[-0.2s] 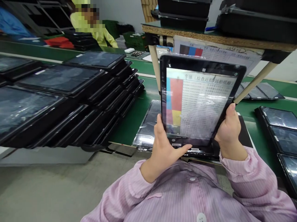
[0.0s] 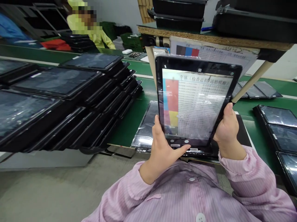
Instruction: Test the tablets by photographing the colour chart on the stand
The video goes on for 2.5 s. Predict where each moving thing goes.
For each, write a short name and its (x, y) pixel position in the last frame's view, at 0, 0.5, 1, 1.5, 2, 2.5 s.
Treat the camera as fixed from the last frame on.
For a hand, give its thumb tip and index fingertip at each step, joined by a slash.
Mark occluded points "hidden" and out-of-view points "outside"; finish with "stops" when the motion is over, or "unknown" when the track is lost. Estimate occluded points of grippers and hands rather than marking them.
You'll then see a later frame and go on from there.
black tablet in plastic film: (195, 105) (194, 112) (227, 126) (231, 134) stops
left hand: (190, 144)/(156, 115) (160, 127)/(160, 114) (207, 130)/(202, 119) (209, 136)/(211, 119) (181, 127)/(185, 122) (155, 126)/(157, 123)
right hand: (229, 99)/(209, 100) (240, 110)/(231, 88) unknown

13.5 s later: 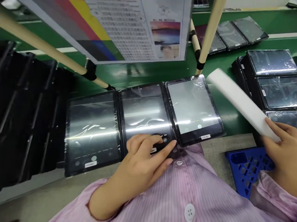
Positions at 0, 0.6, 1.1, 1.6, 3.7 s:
black tablet in plastic film: (93, 133) (93, 133) (93, 133) (94, 130) (19, 143)
white foam strip: (244, 105) (222, 138) stops
left hand: (166, 154)/(174, 143) (153, 157)/(158, 142) (104, 172)/(110, 157) (33, 156)/(47, 141) outside
right hand: (264, 131)/(266, 120) (230, 135)/(218, 123) unknown

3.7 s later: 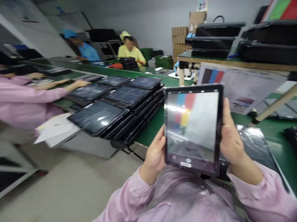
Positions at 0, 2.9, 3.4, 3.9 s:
black tablet in plastic film: (224, 165) (223, 123) (220, 120) (214, 130)
black tablet in plastic film: (193, 128) (173, 135) stops
left hand: (167, 135)/(167, 123) (208, 155)/(182, 123) (212, 159)/(183, 122) (184, 132)/(181, 118)

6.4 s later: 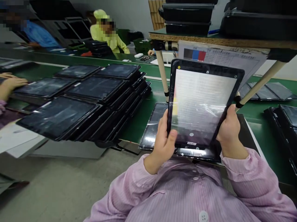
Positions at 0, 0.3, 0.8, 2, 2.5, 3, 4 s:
black tablet in plastic film: (203, 105) (202, 103) (202, 102) (231, 121) (245, 133) (235, 137) (235, 137)
left hand: (177, 131)/(167, 109) (193, 138)/(165, 108) (196, 139)/(164, 109) (198, 125)/(195, 114) (227, 133)/(221, 122) unknown
right hand: (232, 100)/(215, 101) (228, 101)/(212, 102) (230, 102)/(211, 99) (281, 126)/(289, 94) (284, 117)/(263, 107) (263, 119)/(246, 116) unknown

